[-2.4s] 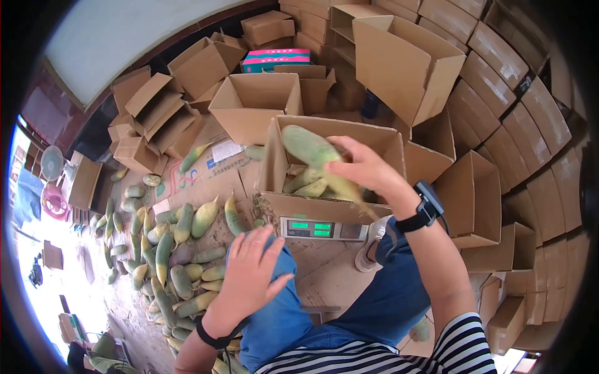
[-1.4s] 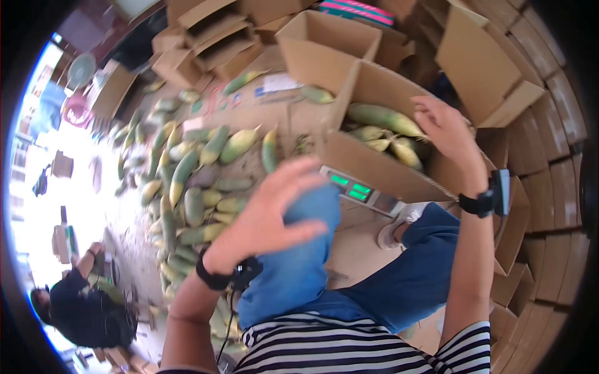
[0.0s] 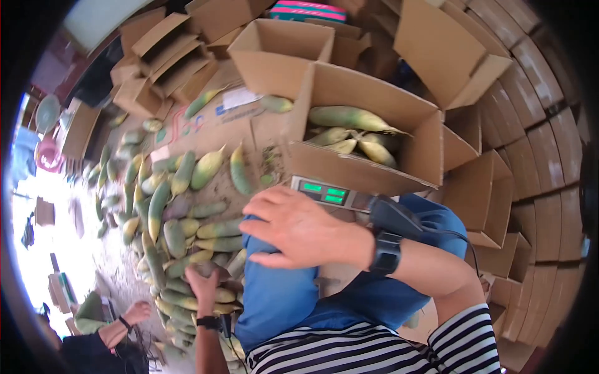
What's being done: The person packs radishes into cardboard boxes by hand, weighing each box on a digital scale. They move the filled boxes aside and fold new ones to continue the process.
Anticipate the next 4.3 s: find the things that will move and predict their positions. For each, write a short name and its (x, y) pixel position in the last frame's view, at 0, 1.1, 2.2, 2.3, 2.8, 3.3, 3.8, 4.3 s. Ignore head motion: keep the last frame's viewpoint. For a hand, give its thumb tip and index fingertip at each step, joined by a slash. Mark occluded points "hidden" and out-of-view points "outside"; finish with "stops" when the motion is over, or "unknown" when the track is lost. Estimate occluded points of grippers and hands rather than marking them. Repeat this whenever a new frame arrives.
open cardboard box: (367, 131) (367, 131) (367, 131) (367, 131) (367, 131) (370, 133) (385, 140) (470, 222)
purple radish: (206, 271) (322, 139) (318, 135) stops
left hand: (215, 271)/(193, 263) (300, 242)/(290, 202) (303, 239)/(293, 201) (302, 239)/(291, 202) (305, 177)/(287, 139) (296, 121)/(283, 121) (309, 109)/(302, 111) (453, 188)/(441, 181)
right hand: (259, 254)/(250, 225) (352, 141)/(360, 132) (379, 136)/(381, 124) (378, 138)/(382, 126) (464, 110)/(461, 97) (431, 143)/(441, 156) (446, 149)/(447, 155) (511, 266)/(506, 268)

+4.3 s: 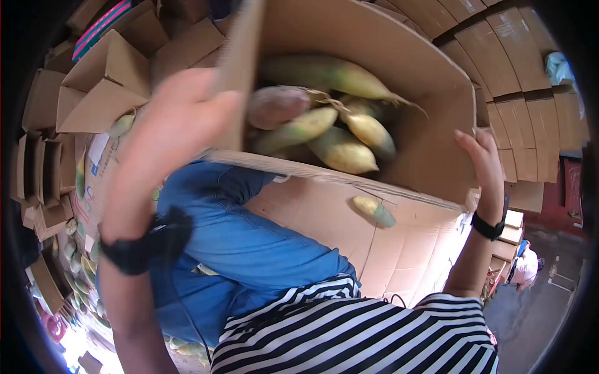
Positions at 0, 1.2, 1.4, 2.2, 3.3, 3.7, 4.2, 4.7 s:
open cardboard box: (342, 108) (377, 223) stops
open cardboard box: (384, 58) (384, 58) (384, 58) (384, 58) (383, 72) (214, 26) (158, 102) (156, 110)
plump green and yellow radish: (373, 211) (373, 211) (358, 209) (463, 138) (39, 195) (35, 198) hidden hidden
left hand: (237, 99)/(229, 98) (260, 189)/(254, 166) (252, 184)/(250, 168) (300, 202)/(288, 145) (45, 194)/(70, 159) (40, 197)/(56, 172) (39, 209)/(37, 192) (87, 146)/(56, 128)
right hand: (458, 132)/(452, 136) (363, 207)/(364, 199) (363, 209)/(363, 203) (398, 152)/(399, 113) (407, 153)/(408, 147) (328, 140)/(331, 118) (211, 119)/(209, 107) (47, 134)/(66, 91)

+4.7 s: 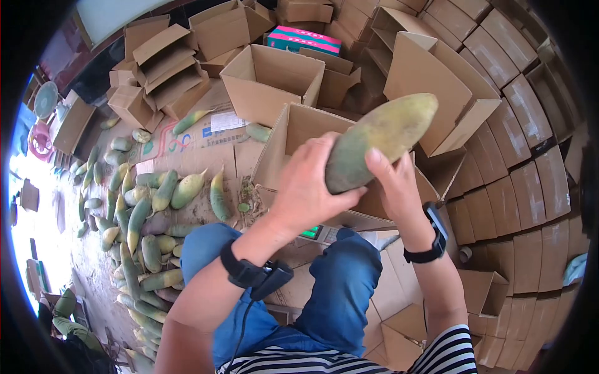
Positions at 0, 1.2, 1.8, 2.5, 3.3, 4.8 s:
long green and yellow radish: (130, 271) (130, 271) (130, 271) (130, 271) (128, 267) (334, 188)
left hand: (359, 188)/(334, 134) (320, 217)/(320, 207) (309, 212)/(308, 190) (197, 316)/(187, 291) (142, 290)/(128, 287) (234, 291)/(209, 240)
right hand: (370, 156)/(368, 131) (308, 193)/(299, 171) unknown

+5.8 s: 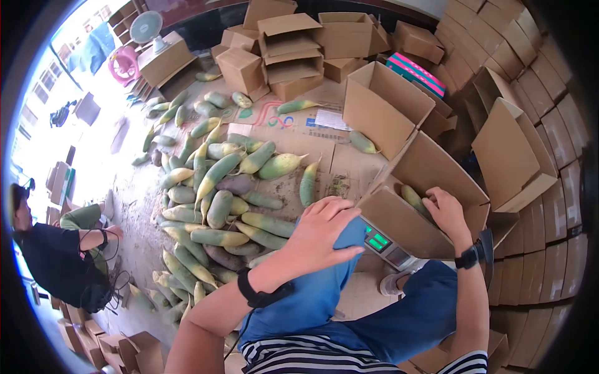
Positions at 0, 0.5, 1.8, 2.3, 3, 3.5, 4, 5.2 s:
green and yellow radish: (218, 237) (218, 237) (241, 239) (347, 216) (434, 214) (419, 212) hidden hidden
left hand: (357, 248)/(356, 210) (245, 240)/(239, 230) (248, 251)/(238, 236) (371, 253)/(358, 182) (367, 252)/(371, 216) (371, 249)/(367, 213) (373, 252)/(371, 216) (178, 184)/(125, 160)
right hand: (424, 203)/(427, 197) (419, 225)/(424, 208) (415, 231)/(425, 217) (414, 265)/(451, 205) (433, 227)/(444, 220) (441, 211)/(445, 200) (415, 225)/(417, 210) (409, 219)/(410, 199)

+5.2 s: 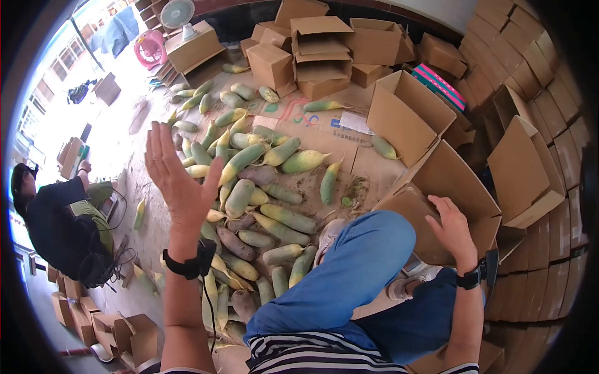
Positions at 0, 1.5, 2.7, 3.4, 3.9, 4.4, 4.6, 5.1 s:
curved green radish with yellow tip: (240, 163) (240, 167) (479, 202) (434, 208) hidden hidden hidden hidden
left hand: (219, 158)/(168, 124) (223, 201)/(226, 204) (522, 276)/(528, 266) (236, 255)/(217, 229) (190, 166)/(144, 141) (227, 125)/(188, 94) (257, 250)/(247, 239) (225, 254)/(216, 247)
right hand: (430, 219)/(432, 200) (424, 215)/(425, 195) (470, 214)/(481, 182) (437, 217)/(442, 205) (456, 168)/(465, 133) (366, 156)/(364, 124) (362, 229)/(364, 201) (347, 245)/(346, 216)

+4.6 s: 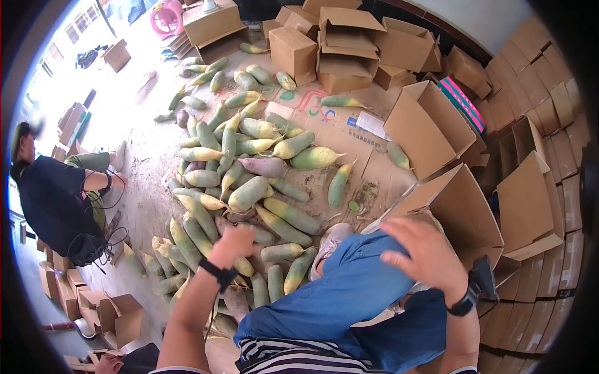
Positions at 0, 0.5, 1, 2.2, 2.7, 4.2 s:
pale green radish with curly root: (184, 243) (184, 243) (181, 239) (505, 216) (470, 224) (454, 231)
left hand: (259, 251)/(248, 237) (222, 248)/(213, 239) (197, 250)/(178, 250) (456, 243)/(472, 192) (411, 290)/(430, 250) (406, 281)/(427, 242)
right hand: (385, 257)/(390, 225) (366, 270)/(370, 240) (396, 262)/(396, 222) (496, 233)/(493, 189) (461, 236)/(476, 223) (450, 260)/(456, 250)

